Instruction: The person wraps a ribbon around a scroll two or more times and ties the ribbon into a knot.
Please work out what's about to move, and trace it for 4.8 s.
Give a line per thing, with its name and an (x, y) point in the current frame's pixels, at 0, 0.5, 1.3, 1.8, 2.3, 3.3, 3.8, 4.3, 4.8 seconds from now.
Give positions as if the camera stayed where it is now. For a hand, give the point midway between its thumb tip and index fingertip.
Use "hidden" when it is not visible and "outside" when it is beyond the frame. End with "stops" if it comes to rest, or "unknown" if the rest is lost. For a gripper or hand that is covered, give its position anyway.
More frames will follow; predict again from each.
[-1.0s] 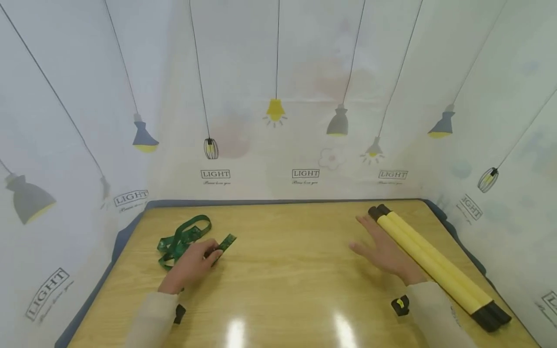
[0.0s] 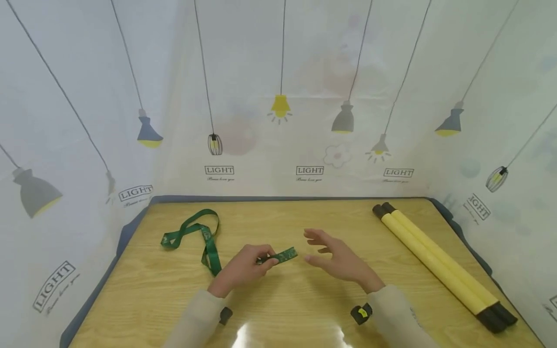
green patterned ribbon: (184, 230) (185, 231) (186, 235) (246, 253) (245, 253) (250, 264) (254, 276) stops
left hand: (278, 258) (287, 264) (260, 263) (244, 258) (231, 258) (209, 268) (207, 275) stops
right hand: (303, 240) (292, 264) (311, 250) (327, 243) (349, 240) (386, 251) (398, 264) (402, 249) (409, 236)

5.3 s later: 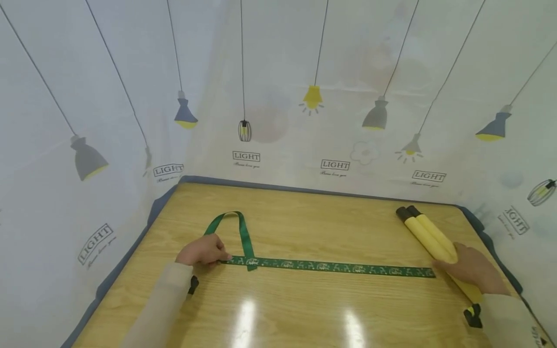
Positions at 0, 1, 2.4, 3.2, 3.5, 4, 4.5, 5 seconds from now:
yellow scroll with dark ends: (451, 262) (443, 257) (366, 257) (320, 267) (315, 272) stops
right hand: (437, 249) (433, 246) (359, 238) (316, 251) (311, 255) (311, 255) (340, 242) (356, 262)

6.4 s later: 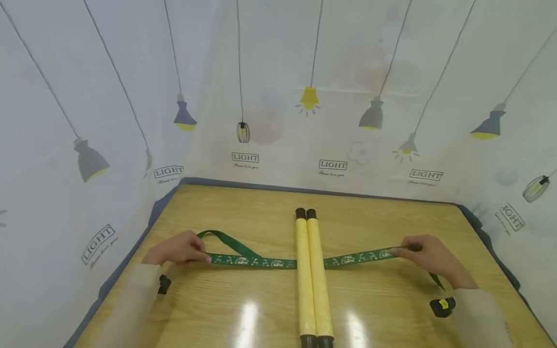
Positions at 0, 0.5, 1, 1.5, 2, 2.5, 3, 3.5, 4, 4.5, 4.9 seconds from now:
left hand: (211, 257) (192, 255) (163, 251) (160, 243) (194, 233) (235, 256) (237, 260) (237, 247) (238, 227) (259, 217) (281, 220)
right hand: (392, 250) (422, 245) (448, 240) (464, 248) (434, 240) (382, 262) (375, 264) (376, 249) (375, 232) (362, 225) (345, 221)

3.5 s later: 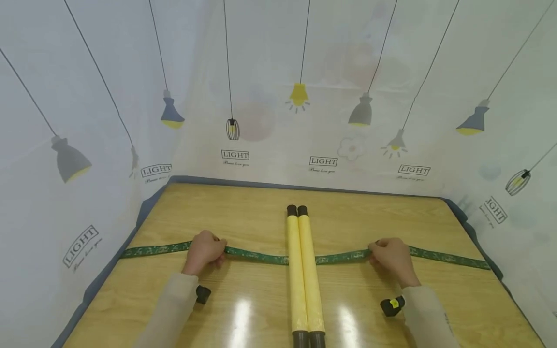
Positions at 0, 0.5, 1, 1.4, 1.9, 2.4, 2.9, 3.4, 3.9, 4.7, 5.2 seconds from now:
green patterned ribbon: (284, 260) (283, 260) (283, 261) (283, 260) (283, 260) (299, 243) (301, 245) (302, 251) (301, 251) (302, 251) (303, 240)
left hand: (227, 245) (229, 226) (249, 215) (271, 218) (295, 230) (306, 235) (302, 240) (300, 237) (301, 234) (294, 232) (281, 237)
right hand: (367, 245) (365, 228) (353, 221) (336, 218) (315, 219) (304, 226) (306, 239) (311, 239) (308, 237) (315, 236) (326, 238)

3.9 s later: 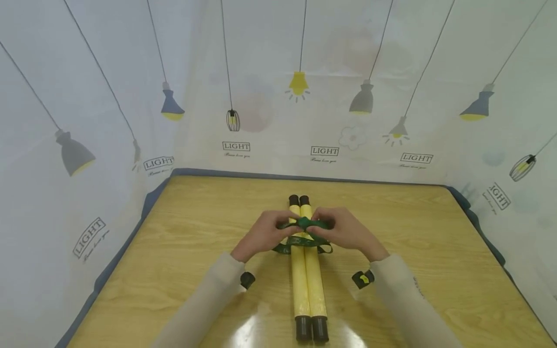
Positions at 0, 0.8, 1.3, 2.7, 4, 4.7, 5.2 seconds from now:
green patterned ribbon: (302, 241) (304, 241) (305, 230) (301, 218) (304, 242) stops
left hand: (302, 224) (295, 222) (283, 227) (260, 214) (222, 240) (217, 237) (198, 239)
right hand: (309, 227) (316, 226) (327, 227) (355, 221) (398, 240) (404, 239) (419, 233)

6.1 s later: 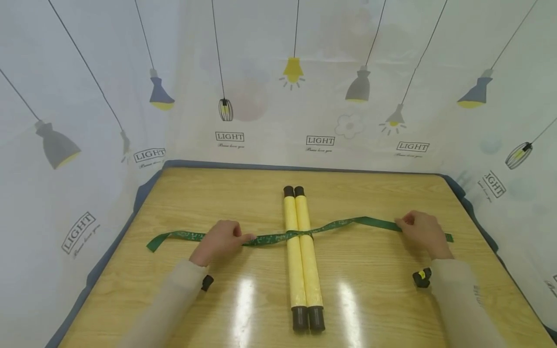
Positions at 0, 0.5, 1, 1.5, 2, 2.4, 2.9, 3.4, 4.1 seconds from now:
left hand: (249, 237) (262, 241) (262, 241) (269, 233) (282, 227) (289, 223) (291, 220) (290, 218) (293, 215)
right hand: (394, 219) (393, 226) (392, 221) (378, 207) (360, 201) (338, 198) (304, 197) (297, 201) (294, 216)

